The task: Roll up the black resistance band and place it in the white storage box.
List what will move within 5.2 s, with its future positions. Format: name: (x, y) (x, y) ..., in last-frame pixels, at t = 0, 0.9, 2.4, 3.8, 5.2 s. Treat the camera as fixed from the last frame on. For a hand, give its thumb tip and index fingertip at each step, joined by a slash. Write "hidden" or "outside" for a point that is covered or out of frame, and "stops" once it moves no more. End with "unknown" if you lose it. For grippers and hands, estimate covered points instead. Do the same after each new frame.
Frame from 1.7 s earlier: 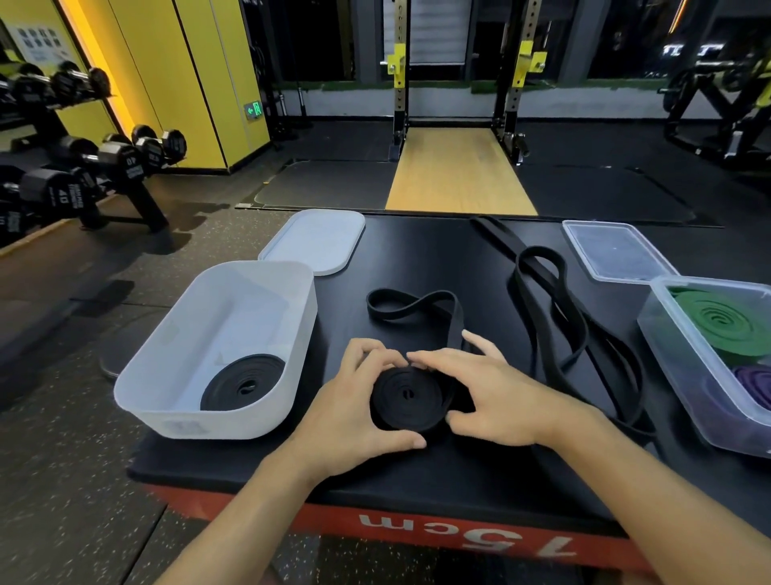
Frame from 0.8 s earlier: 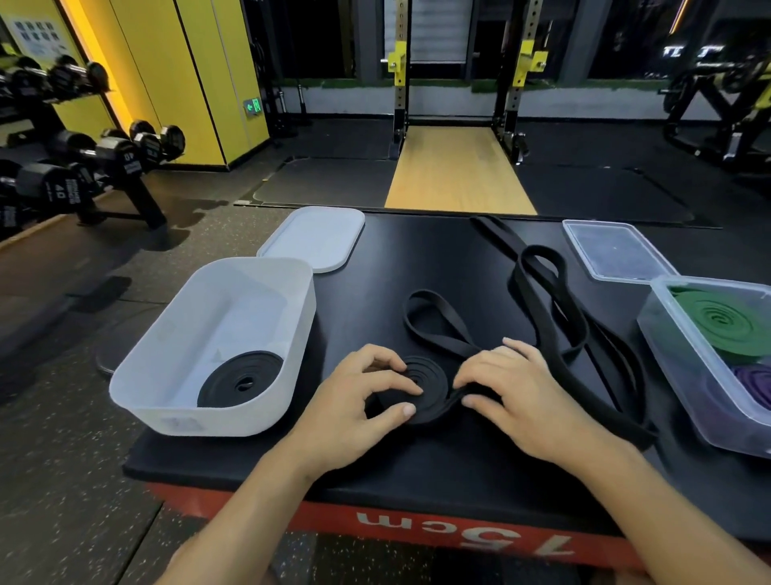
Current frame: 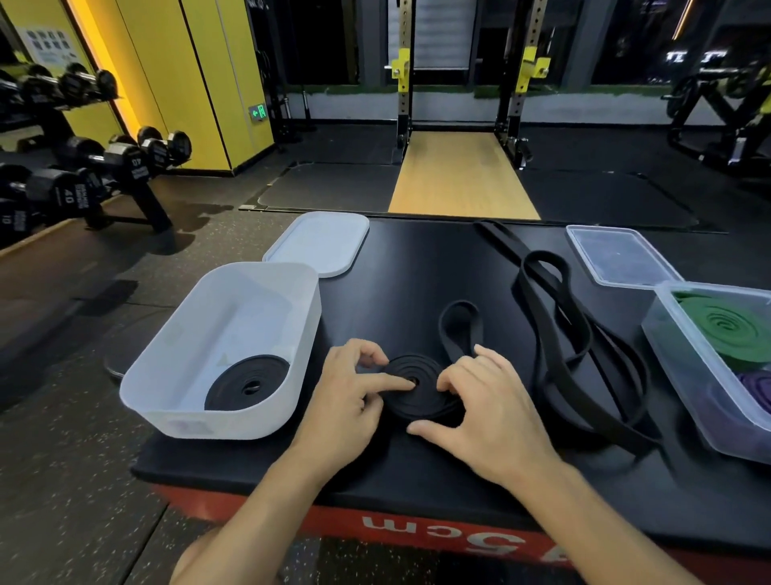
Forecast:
left hand: (373, 395)/(411, 385) (413, 398)/(409, 388) (395, 380)/(403, 368) (416, 402)/(417, 381) (414, 402)/(409, 367)
right hand: (410, 426)/(441, 394) (462, 397)/(456, 396) (419, 421)/(439, 383) (450, 403)/(448, 365) (471, 417)/(468, 406)

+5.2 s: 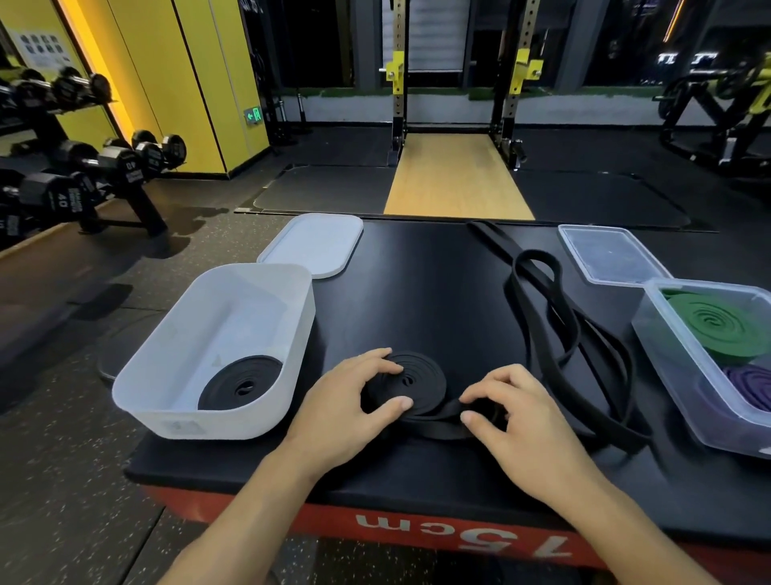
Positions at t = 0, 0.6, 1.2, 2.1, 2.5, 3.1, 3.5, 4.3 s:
black resistance band: (411, 385) (410, 385) (409, 383) (412, 384) (412, 385) (409, 382) (405, 385) (398, 376)
left hand: (407, 400)/(402, 366) (406, 399)/(402, 367) (407, 399)/(402, 367) (405, 399)/(402, 368) (406, 398)/(401, 367) (406, 408)/(402, 366) (382, 384)/(400, 366) (386, 380)/(397, 358)
right hand: (463, 414)/(460, 403) (487, 365)/(489, 363) (444, 427)/(431, 400) (449, 404)/(456, 351) (460, 371)/(460, 365) (441, 373)/(439, 343) (372, 417)/(418, 349) (372, 403)/(410, 359)

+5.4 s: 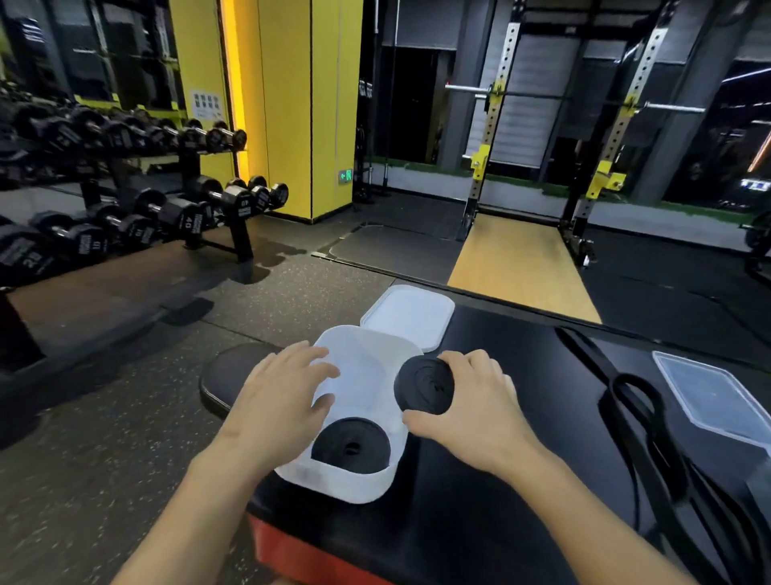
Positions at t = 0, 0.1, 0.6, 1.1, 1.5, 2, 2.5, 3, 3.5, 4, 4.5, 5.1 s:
black resistance band: (425, 385) (397, 378) (338, 370) (352, 380) (355, 383) (355, 383) (410, 394) stops
black resistance band: (658, 443) (658, 443) (658, 443) (658, 443) (658, 443) (658, 443) (658, 443) (658, 443) (634, 456) (585, 446) (593, 464) (582, 445)
left hand: (330, 391)/(340, 367) (302, 391)/(315, 368) (269, 408)/(298, 367) (262, 417)/(291, 388) (264, 409)/(296, 374) (283, 392)/(301, 387) (395, 369)/(410, 362) (574, 456)/(558, 401) (591, 478)/(579, 449) (601, 465)/(579, 428) (565, 489)/(571, 486) (546, 453)/(543, 437)
right hand: (406, 415)/(430, 360) (381, 408)/(405, 356) (331, 385)/(367, 388) (350, 390)/(372, 361) (342, 399)/(375, 375) (353, 387)/(372, 386) (457, 373)/(457, 362) (628, 467)/(662, 412) (666, 505)/(655, 473) (606, 456)/(584, 453) (676, 514)/(683, 513) (570, 480)/(551, 463)

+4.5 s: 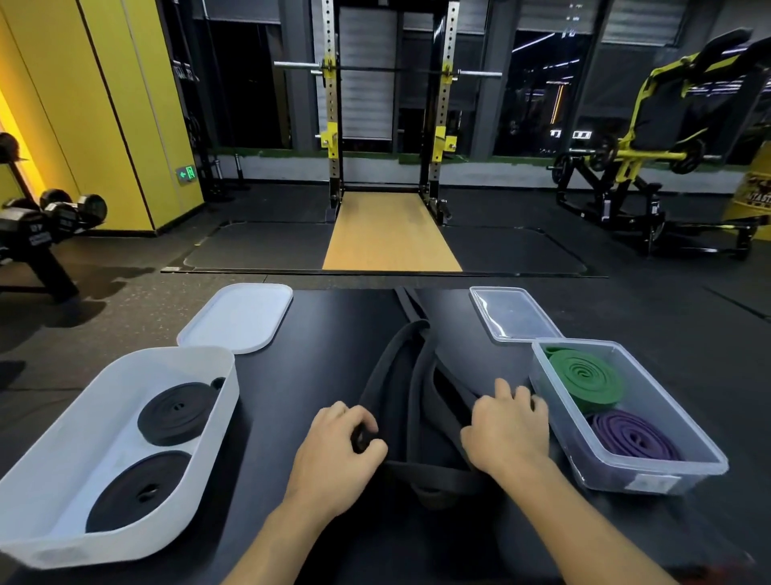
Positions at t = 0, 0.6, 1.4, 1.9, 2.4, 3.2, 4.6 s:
black resistance band: (422, 404) (410, 391) (439, 477) (509, 412) (517, 425) (520, 429) (525, 420)
left hand: (376, 442)/(378, 438) (357, 416)/(359, 400) (331, 448)/(345, 425) (324, 450)/(331, 402) (329, 449)/(331, 431) (328, 443)/(327, 416) (308, 446)/(323, 421)
right hand: (470, 425)/(478, 421) (383, 431)/(371, 421) (441, 417)/(460, 413) (417, 465)/(404, 454) (332, 484)/(328, 451) (372, 476)/(351, 464) (362, 462)/(339, 457)

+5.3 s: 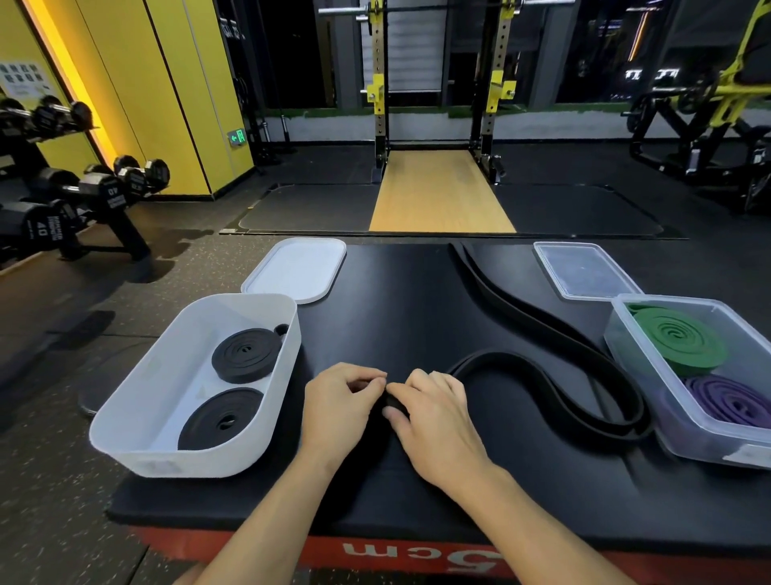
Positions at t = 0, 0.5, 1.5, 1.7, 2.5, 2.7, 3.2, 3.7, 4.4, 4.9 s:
left hand: (378, 380)/(388, 374) (370, 384)/(379, 376) (377, 383)/(390, 386) (378, 383)/(392, 388) (379, 407)/(378, 383) (374, 407)/(371, 384) (378, 408)/(385, 376) (389, 401)/(389, 387) (391, 393)/(397, 385) (396, 391)/(401, 392)
right hand: (386, 405)/(383, 392) (396, 398)/(380, 391) (404, 399)/(399, 401) (408, 396)/(397, 391) (395, 402)/(393, 387) (394, 401)/(397, 387) (394, 402)/(393, 397) (401, 399)/(403, 401) (409, 411)/(402, 404) (407, 401)/(410, 369)

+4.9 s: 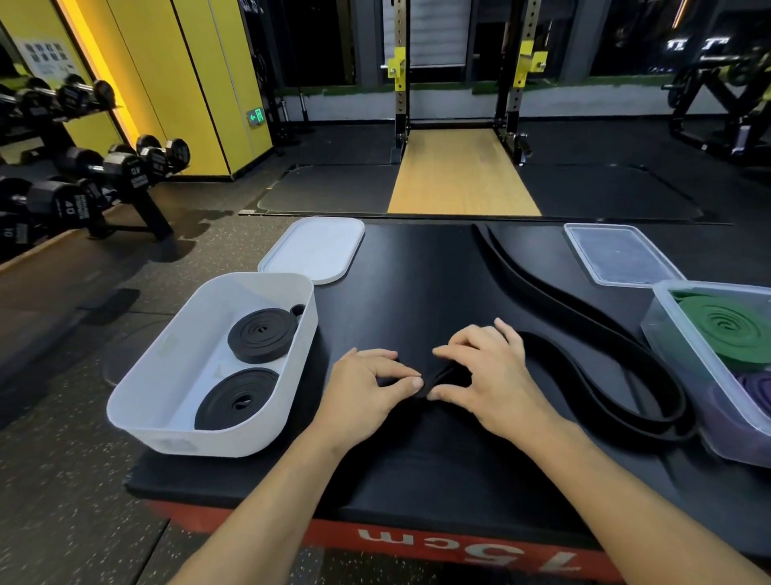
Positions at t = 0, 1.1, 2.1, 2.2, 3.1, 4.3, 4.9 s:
left hand: (415, 377)/(420, 377) (422, 378)/(426, 376) (425, 373)/(418, 380) (427, 374)/(418, 380) (426, 382)/(412, 386) (431, 387)/(422, 384) (436, 387)/(438, 386)
right hand: (426, 388)/(430, 355) (409, 407)/(435, 399) (447, 388)/(442, 372) (455, 390)/(438, 380) (437, 404)/(426, 386) (436, 411)/(422, 370) (425, 420)/(452, 386)

